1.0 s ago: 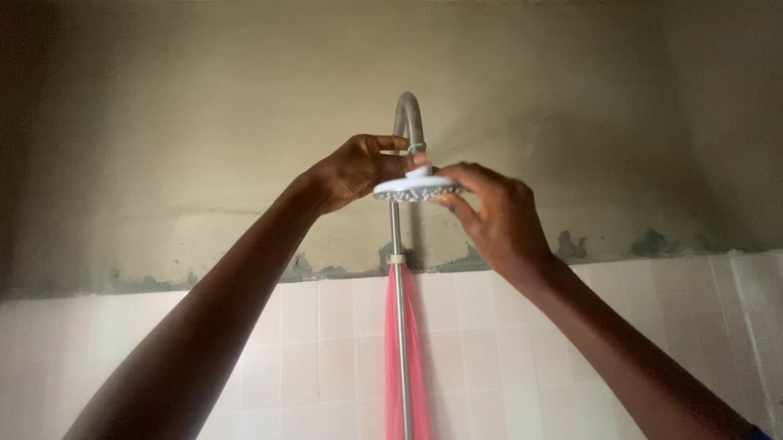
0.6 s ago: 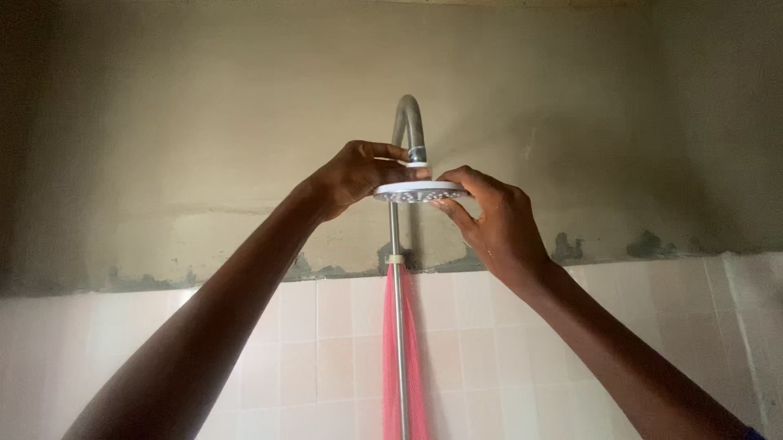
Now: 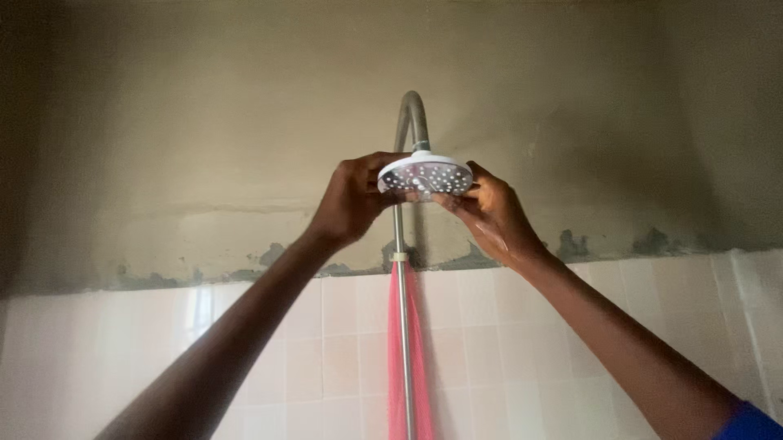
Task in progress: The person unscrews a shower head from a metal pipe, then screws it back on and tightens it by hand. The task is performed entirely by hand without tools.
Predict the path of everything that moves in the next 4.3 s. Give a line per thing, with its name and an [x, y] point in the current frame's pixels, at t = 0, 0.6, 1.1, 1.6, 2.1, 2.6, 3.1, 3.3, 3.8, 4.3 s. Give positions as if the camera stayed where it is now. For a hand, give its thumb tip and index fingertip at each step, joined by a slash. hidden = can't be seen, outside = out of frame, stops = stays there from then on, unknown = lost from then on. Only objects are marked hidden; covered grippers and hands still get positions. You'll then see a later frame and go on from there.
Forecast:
left hand: [411, 193]/[411, 160] [413, 193]/[402, 164] [423, 188]/[412, 165] [407, 188]/[406, 175] [417, 193]/[408, 181] [424, 194]/[402, 168] [418, 197]/[405, 192] [419, 201]/[399, 193] [397, 184]/[401, 190] [404, 203]/[400, 180]
right hand: [434, 200]/[442, 181] [441, 190]/[454, 184] [444, 193]/[455, 182] [440, 198]/[452, 163] [436, 200]/[449, 178] [454, 184]/[466, 176] [445, 203]/[451, 183] [447, 197]/[453, 185] [450, 198]/[455, 182] [454, 196]/[456, 175]

